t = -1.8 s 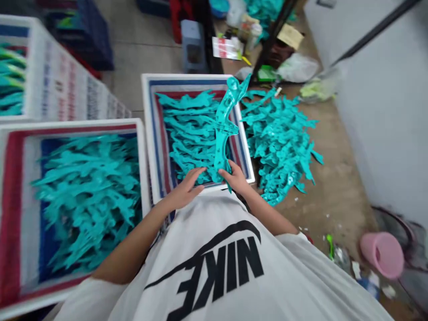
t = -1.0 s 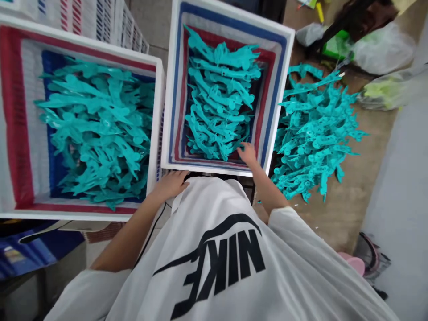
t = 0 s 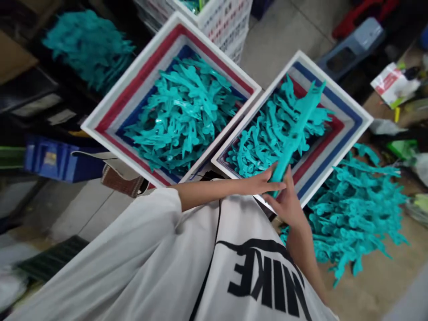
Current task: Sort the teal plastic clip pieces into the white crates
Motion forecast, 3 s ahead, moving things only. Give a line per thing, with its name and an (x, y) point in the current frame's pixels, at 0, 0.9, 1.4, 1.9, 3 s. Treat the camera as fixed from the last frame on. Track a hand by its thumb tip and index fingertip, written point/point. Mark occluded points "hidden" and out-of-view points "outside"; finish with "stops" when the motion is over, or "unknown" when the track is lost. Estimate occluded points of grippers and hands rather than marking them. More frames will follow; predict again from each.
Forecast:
teal plastic piece: (297, 134) (314, 101) hidden hidden hidden
teal plastic piece: (293, 134) (160, 129) hidden hidden hidden
left hand: (284, 187)/(288, 164) (177, 149)/(165, 136) (186, 165)/(183, 172) (183, 167)/(184, 168) (220, 170)/(217, 171)
right hand: (265, 192)/(283, 167) (304, 162)/(329, 145) unknown

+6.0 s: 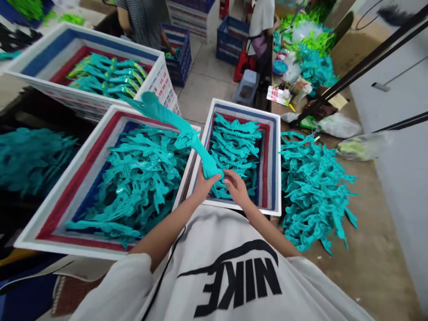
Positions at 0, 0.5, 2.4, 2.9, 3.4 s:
teal plastic piece: (182, 132) (129, 124) (242, 159) (298, 174) (364, 191)
right hand: (224, 175)/(221, 169) (202, 175)/(207, 173) (254, 178)/(259, 177) unknown

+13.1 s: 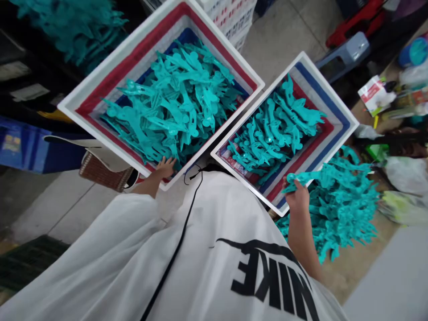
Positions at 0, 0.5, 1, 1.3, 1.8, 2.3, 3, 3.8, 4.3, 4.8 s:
teal plastic piece: hidden hidden hidden hidden hidden (270, 137) (209, 88) hidden hidden hidden
teal plastic piece: hidden hidden hidden hidden hidden (273, 139) (301, 149) (364, 226) hidden hidden
left hand: (180, 171)/(176, 162) (172, 146)/(164, 135) (187, 129)/(187, 120) (215, 120)/(215, 110) (194, 139)/(197, 135) (262, 181)/(262, 157) (196, 135)/(203, 115) (168, 153)/(163, 148) (215, 160)/(215, 155) (229, 162)/(230, 159)

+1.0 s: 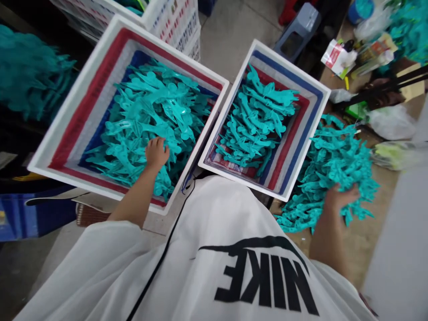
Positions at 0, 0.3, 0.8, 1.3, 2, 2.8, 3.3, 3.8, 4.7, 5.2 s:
teal plastic piece: hidden hidden hidden (248, 130) (169, 104) hidden hidden hidden hidden hidden
teal plastic piece: hidden hidden hidden (252, 131) (280, 133) (364, 187) hidden hidden hidden hidden
teal plastic piece: hidden hidden hidden hidden hidden hidden hidden hidden (217, 131) (103, 142)
teal plastic piece: hidden hidden hidden hidden hidden hidden hidden hidden (246, 127) (318, 170)
left hand: (168, 147)/(166, 138) (192, 130)/(190, 120) (177, 155)/(180, 149) (254, 176)/(248, 152) (173, 154)/(174, 131) (157, 176)/(151, 172) (205, 168)/(204, 163) (220, 166)/(221, 161) (225, 170)/(224, 145) (106, 162)/(93, 157)

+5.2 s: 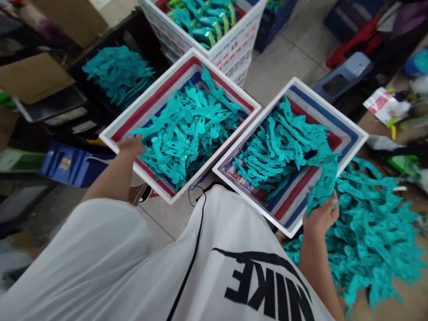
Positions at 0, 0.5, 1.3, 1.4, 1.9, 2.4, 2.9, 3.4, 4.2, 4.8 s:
teal plastic piece: (148, 131) (149, 126) (150, 117) stops
teal plastic piece: (332, 210) (405, 278) hidden hidden hidden hidden hidden hidden hidden hidden
teal plastic piece: hidden hidden hidden hidden (287, 160) (257, 159) hidden hidden hidden hidden
teal plastic piece: hidden hidden hidden hidden (290, 162) (295, 174) (364, 204) hidden hidden hidden
left hand: (145, 146)/(138, 140) (218, 173)/(222, 163) (184, 194)/(189, 192) (184, 192)/(190, 189) (273, 198)/(273, 175) (251, 180)/(254, 162) (236, 142)/(234, 134) (222, 170)/(225, 161) (227, 189)/(225, 180) (271, 200)/(273, 178)

